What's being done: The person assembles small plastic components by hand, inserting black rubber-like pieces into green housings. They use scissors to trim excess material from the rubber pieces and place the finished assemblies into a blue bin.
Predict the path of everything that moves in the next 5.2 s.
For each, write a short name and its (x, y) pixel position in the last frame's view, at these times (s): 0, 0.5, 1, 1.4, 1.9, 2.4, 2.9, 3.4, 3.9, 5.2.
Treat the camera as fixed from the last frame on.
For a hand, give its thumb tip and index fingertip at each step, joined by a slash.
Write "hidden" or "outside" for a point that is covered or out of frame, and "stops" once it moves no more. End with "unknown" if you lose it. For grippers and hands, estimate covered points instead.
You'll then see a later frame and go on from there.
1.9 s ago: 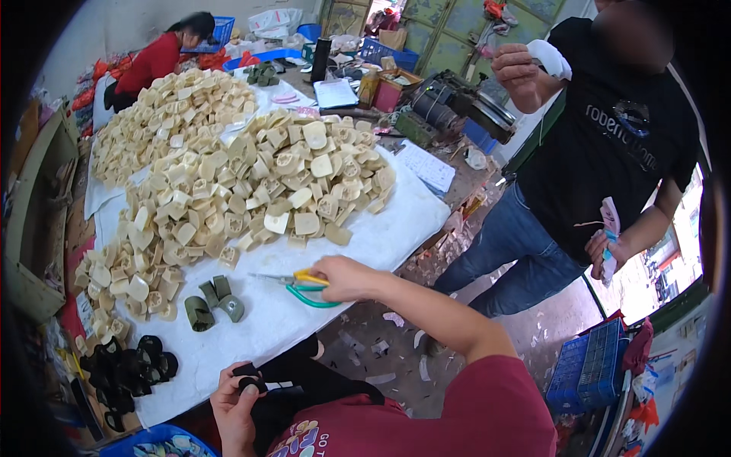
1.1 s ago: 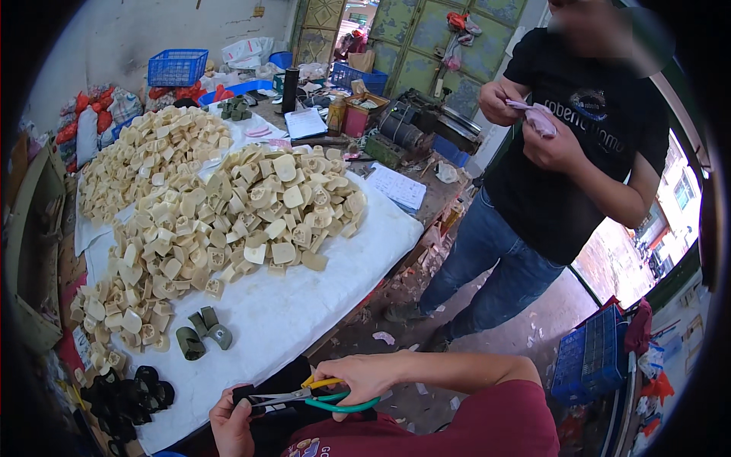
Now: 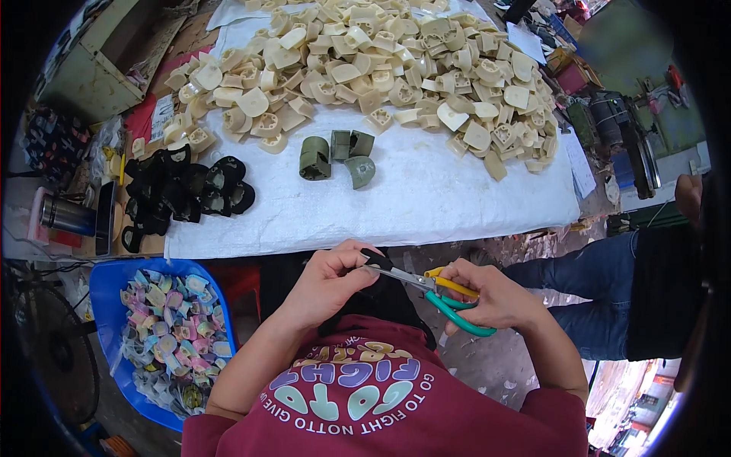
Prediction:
scissors with yellow and green handles: (432, 286) (438, 296) (464, 274) (420, 195) stops
green plastic piece wrapped in black fabric: (371, 262) (377, 272) (374, 284) (347, 258) (339, 256) (334, 244) (331, 239) (328, 256) (334, 234) (320, 241)
left hand: (369, 279)/(379, 281) (383, 286)/(378, 297) (379, 300)/(386, 279) (357, 284)/(346, 228) (342, 273)/(340, 229) (343, 271)/(332, 217) (336, 261)/(320, 218) (318, 272)/(318, 229) (321, 244)/(316, 209) (343, 271)/(299, 194)
right hand: (444, 330)/(443, 283) (452, 326)/(449, 301) (464, 299)/(476, 278) (385, 263)/(392, 236) (346, 272)/(353, 260) (351, 264)/(361, 254) (350, 260)/(358, 255) (340, 263)/(324, 229) (327, 249)/(325, 207) (320, 216)/(308, 210)

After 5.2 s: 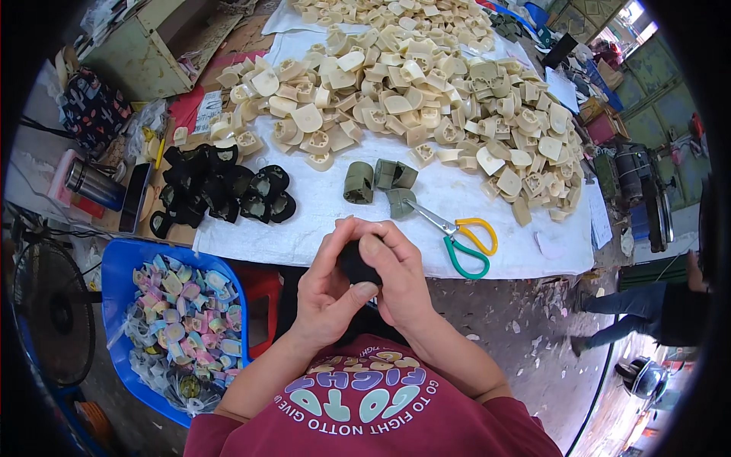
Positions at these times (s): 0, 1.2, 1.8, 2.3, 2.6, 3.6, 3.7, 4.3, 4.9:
green plastic piece wrapped in black fabric: (361, 263) (348, 239) (365, 235) (347, 254) (343, 267) (285, 225) hidden hidden hidden
left hand: (379, 293)/(348, 217) (352, 251)/(344, 218) (366, 268)/(349, 208) (324, 255)/(329, 201) (321, 260)/(321, 206) (264, 212)/(273, 199) (204, 179)/(204, 165) (194, 209)/(179, 192) (320, 292)/(316, 285)
right hand: (365, 240)/(352, 232) (358, 262)/(351, 216) (373, 235)/(371, 204) (332, 277)/(331, 222) (324, 279)/(319, 240) (313, 236)/(305, 216) (326, 241)/(317, 220) (330, 283)/(338, 279) (408, 263)/(402, 265)

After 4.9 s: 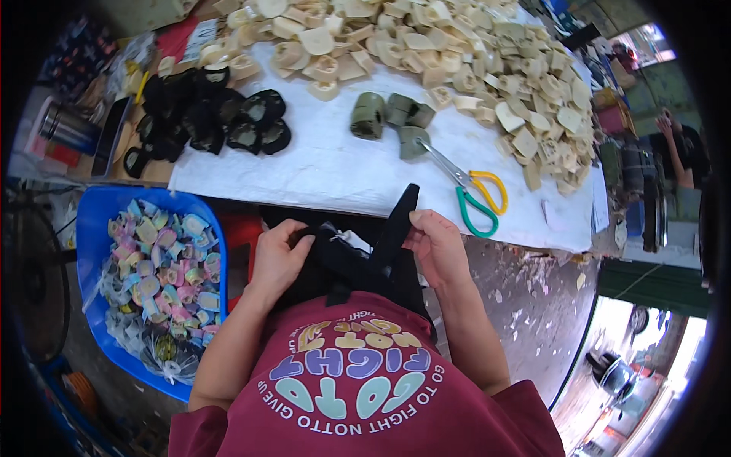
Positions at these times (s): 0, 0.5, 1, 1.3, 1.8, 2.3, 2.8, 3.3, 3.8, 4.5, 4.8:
black fabric strip: (395, 228) (413, 225) hidden hidden hidden (368, 256) (420, 256) (351, 236) (355, 223) (364, 217) (366, 217)
banded bundle of black strips: (348, 254) (348, 254) (350, 245) (339, 243) (341, 242) (342, 241) (331, 259) hidden hidden hidden hidden
left hand: (311, 239)/(307, 231) (318, 238)/(311, 218) (305, 236)/(308, 211) (298, 256)/(306, 238) (288, 257)/(291, 241) (337, 259)/(324, 207) (322, 256)/(313, 214) (335, 227)/(339, 213) (347, 223)/(350, 203) (355, 229)/(359, 211) (356, 229)/(360, 213)
right hand: (415, 213)/(408, 215) (424, 211)/(421, 203) (373, 249)/(371, 235) (354, 259)/(353, 238) (352, 258)/(355, 237) (367, 248)/(357, 245) (426, 259)/(418, 252) (372, 238)/(365, 228) (359, 221)/(357, 218) (371, 222)/(364, 227) (372, 220)/(367, 228)

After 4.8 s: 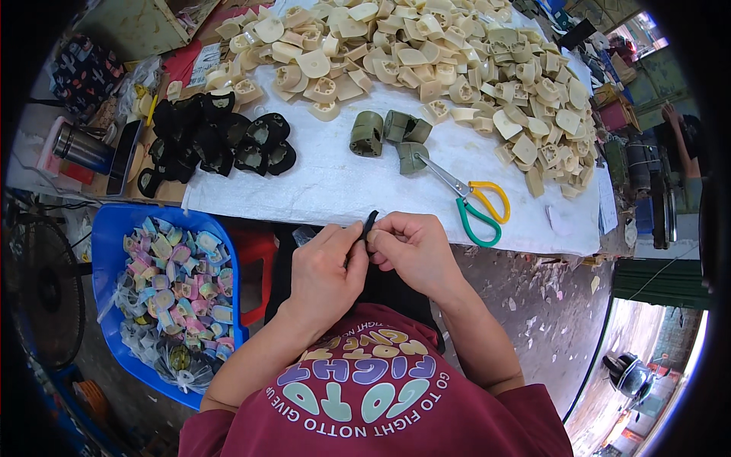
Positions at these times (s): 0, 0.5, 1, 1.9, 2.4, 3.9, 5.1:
black fabric strip: (367, 232) (368, 244) (362, 249) (492, 268) (458, 240) (371, 211) (385, 239)
green plastic housing: (368, 126) (368, 126) (368, 126) (368, 126) (368, 126) (292, 193) (350, 225)
green plastic housing: (365, 144) (365, 144) (365, 144) (365, 144) (361, 143) (338, 161) (338, 161)
left hand: (358, 243)/(361, 228) (359, 248)/(364, 245) (354, 252)/(356, 257) (315, 268)/(312, 271) (370, 143)/(352, 121) (277, 190)/(292, 168) (360, 253)/(344, 175)
right hand: (373, 235)/(368, 242) (375, 246)/(374, 251) (372, 252)/(373, 257) (536, 267)/(522, 260) (459, 232)/(459, 205) (375, 206)/(370, 196) (385, 242)/(382, 183)

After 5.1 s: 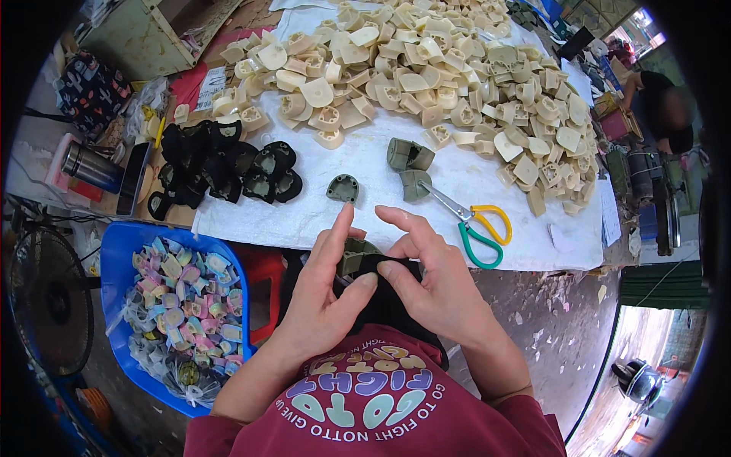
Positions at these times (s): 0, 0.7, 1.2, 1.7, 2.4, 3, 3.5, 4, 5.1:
scissors with yellow and green handles: (467, 217) (467, 217) (467, 217) (467, 217) (467, 217) (467, 217) (467, 217) (466, 217) (457, 335)
black fabric strip: (388, 268) (413, 248) (432, 230) (431, 267) (414, 261) (405, 269) (382, 288) (400, 283) (410, 306)
green plastic housing: (355, 256) (360, 254) (380, 275) (370, 257) (379, 269) (387, 274) (372, 290) (387, 285) (398, 308)
left hand: (365, 281)/(349, 207) (376, 275)/(337, 202) (392, 299)/(366, 217) (383, 285)/(373, 235) (392, 298)/(387, 260) (392, 304)/(390, 249) (389, 305)/(399, 256) (400, 299)/(404, 287) (415, 314)/(425, 310)
right hand: (389, 270)/(385, 214) (406, 265)/(388, 239) (417, 257)/(402, 244) (400, 256)/(405, 245) (404, 259)/(407, 243) (409, 270)/(410, 261) (382, 296)/(394, 286) (489, 242)/(491, 213) (453, 366)/(460, 346)

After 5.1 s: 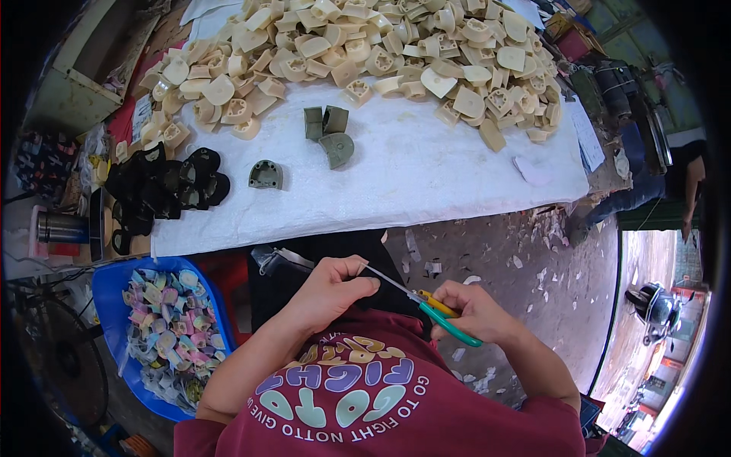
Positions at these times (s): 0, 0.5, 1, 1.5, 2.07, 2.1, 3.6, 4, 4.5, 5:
scissors with yellow and green handles: (424, 302) (428, 147) (424, 140) stops
black fabric strip: (365, 279) (338, 272) (314, 269) (317, 246) (309, 256) (309, 255) (299, 241) (296, 247) (283, 238) (308, 237)
green plastic housing: (360, 282) (349, 272) (321, 270) (318, 249) (313, 254) (312, 254) (304, 238) (303, 244) (290, 235) (299, 225)
left hand: (373, 287)/(383, 280) (363, 291)/(358, 235) (337, 282)/(326, 231) (330, 277)/(314, 224) (297, 274)/(298, 228) (298, 273)/(298, 228) (319, 270)/(285, 200) (314, 276)/(280, 206) (283, 261)/(260, 204) (307, 255)/(274, 196)
right hand: (430, 336)/(435, 312) (437, 190)/(455, 163) (337, 278)/(342, 265) (330, 265)/(334, 223) (320, 270)/(306, 231) (320, 267)/(306, 230) (296, 233)/(287, 217) (312, 212)/(290, 217) (294, 247)/(286, 200) (302, 219)/(295, 191)

